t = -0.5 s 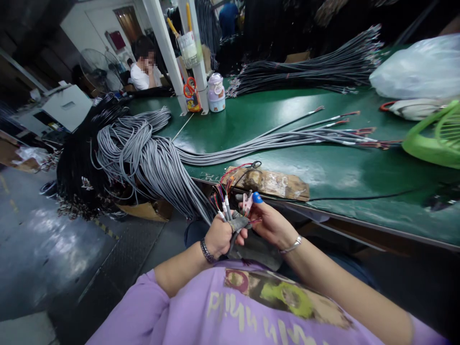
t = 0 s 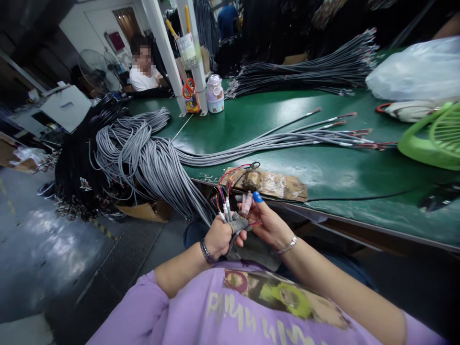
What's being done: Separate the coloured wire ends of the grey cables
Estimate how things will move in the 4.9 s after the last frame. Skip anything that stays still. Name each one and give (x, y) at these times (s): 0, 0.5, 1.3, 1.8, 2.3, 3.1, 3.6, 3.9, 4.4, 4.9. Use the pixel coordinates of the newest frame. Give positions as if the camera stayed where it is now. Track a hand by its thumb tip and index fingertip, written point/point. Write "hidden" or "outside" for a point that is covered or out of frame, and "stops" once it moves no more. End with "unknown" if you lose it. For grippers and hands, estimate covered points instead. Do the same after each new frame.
bunch of grey cables with coloured wire ends: (226, 213) (224, 216) (225, 216) (223, 215) (226, 217) (235, 227) (227, 225) (227, 227) (215, 224) (218, 225)
left hand: (250, 218)/(243, 227) (246, 220)/(241, 228) (247, 220)/(243, 228) (245, 217)/(241, 226) (246, 217)/(243, 227) (257, 241)/(249, 249) (249, 229)/(246, 237) (249, 231)/(247, 238) (235, 221)/(236, 229) (241, 228)/(240, 234)
right hand: (254, 191)/(243, 201) (250, 193)/(242, 202) (254, 191)/(243, 199) (252, 193)/(243, 201) (253, 194)/(243, 201) (241, 233)/(238, 233) (247, 225)/(249, 229) (241, 222)/(244, 229) (240, 220)/(243, 225) (245, 217)/(245, 225)

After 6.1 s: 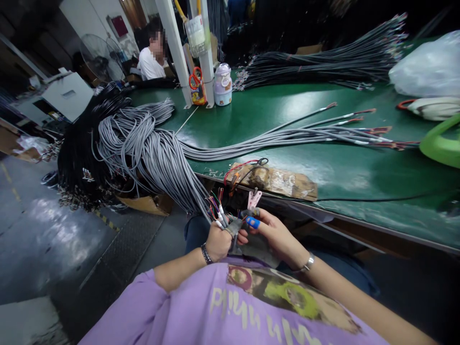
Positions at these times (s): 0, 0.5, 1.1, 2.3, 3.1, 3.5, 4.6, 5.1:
bunch of grey cables with coloured wire ends: (221, 219) (222, 220) (226, 211) (228, 220) (227, 211) stops
left hand: (243, 218)/(241, 226) (243, 220)/(242, 229) (251, 216)/(249, 225) (250, 221)/(246, 229) (250, 214)/(249, 224) (253, 212)/(249, 221) (248, 216)/(247, 226) (251, 212)/(249, 222)
right hand: (245, 218)/(246, 220) (242, 215)/(246, 222) (261, 187)/(249, 202) (248, 218)/(252, 224) (256, 195)/(252, 207) (259, 186)/(246, 196) (261, 188)/(252, 198) (258, 193)/(249, 198)

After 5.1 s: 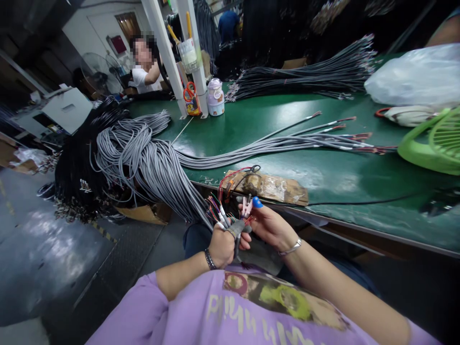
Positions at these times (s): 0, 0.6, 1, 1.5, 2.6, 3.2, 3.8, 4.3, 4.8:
bunch of grey cables with coloured wire ends: (224, 219) (224, 222) (226, 230) (237, 229) (220, 228) (223, 230) (222, 231) (220, 229) (217, 223)
left hand: (245, 219)/(245, 228) (244, 221)/(246, 231) (246, 230)/(244, 238) (260, 243)/(252, 252) (240, 229)/(243, 237) (244, 233)/(243, 246) (242, 230)/(241, 240) (240, 227)/(241, 235) (240, 226)/(242, 236)
right hand: (252, 199)/(244, 205) (253, 199)/(245, 205) (249, 218)/(248, 224) (242, 231)/(243, 236) (239, 222)/(247, 230) (238, 229)/(235, 230) (240, 223)/(243, 230) (241, 228)/(246, 232) (256, 207)/(253, 216)

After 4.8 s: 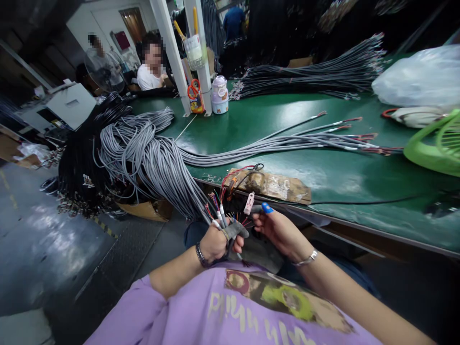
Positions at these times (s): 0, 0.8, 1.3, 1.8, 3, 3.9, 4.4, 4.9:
bunch of grey cables with coloured wire ends: (220, 219) (230, 214) (228, 221) (229, 217) (228, 218) (232, 227) (228, 220) (232, 219)
left hand: (242, 223)/(244, 233) (251, 222)/(250, 232) (250, 227)/(250, 237) (251, 220)/(251, 231) (248, 217)/(248, 226) (255, 234)/(247, 239) (249, 222)/(250, 229) (253, 220)/(254, 229)
right hand: (258, 205)/(255, 213) (256, 196)/(246, 203) (254, 196)/(245, 204) (255, 194)/(244, 205) (255, 194)/(244, 204) (242, 225)/(243, 231) (260, 199)/(251, 209) (255, 194)/(245, 203)

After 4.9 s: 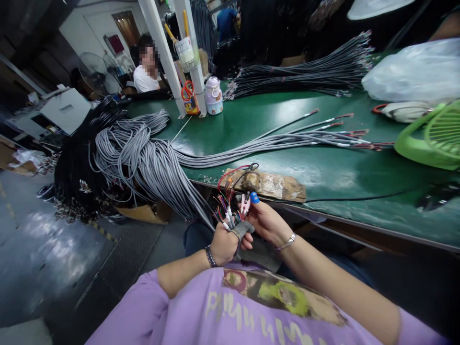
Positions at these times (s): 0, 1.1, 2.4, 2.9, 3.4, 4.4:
bunch of grey cables with coloured wire ends: (229, 219) (225, 218) (220, 245) (182, 242) (221, 234) (220, 229)
left hand: (249, 220)/(251, 229) (245, 217)/(245, 227) (241, 249)/(244, 246) (196, 236)/(206, 241) (244, 238)/(246, 232) (240, 234)/(237, 241)
right hand: (251, 194)/(241, 203) (252, 191)/(244, 201) (253, 233)/(249, 231) (251, 236)/(249, 236) (236, 244)/(242, 242) (228, 226)/(234, 229)

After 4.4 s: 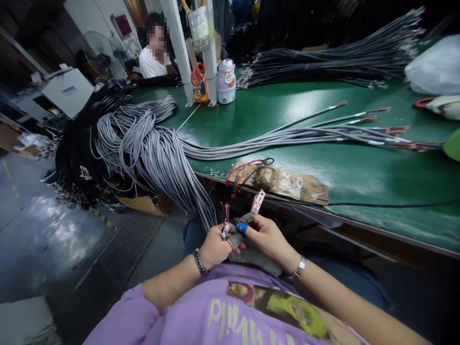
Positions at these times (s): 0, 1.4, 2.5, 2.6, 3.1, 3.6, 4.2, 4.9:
bunch of grey cables with coloured wire ends: (226, 228) (220, 225) (225, 229) (225, 229) (217, 228) (217, 227) (223, 232) (218, 222)
left hand: (248, 235)/(244, 241) (248, 230)/(243, 242) (249, 234)/(247, 249) (250, 235)/(247, 252) (243, 229)/(240, 239) (244, 228)/(241, 237) (252, 235)/(246, 246) (247, 227)/(243, 235)
right hand: (236, 225)/(241, 229) (240, 219)/(246, 227) (243, 227)/(246, 233) (242, 228)/(244, 233) (250, 220)/(247, 221) (243, 227)/(248, 231) (243, 228)/(248, 232) (266, 200)/(255, 212)

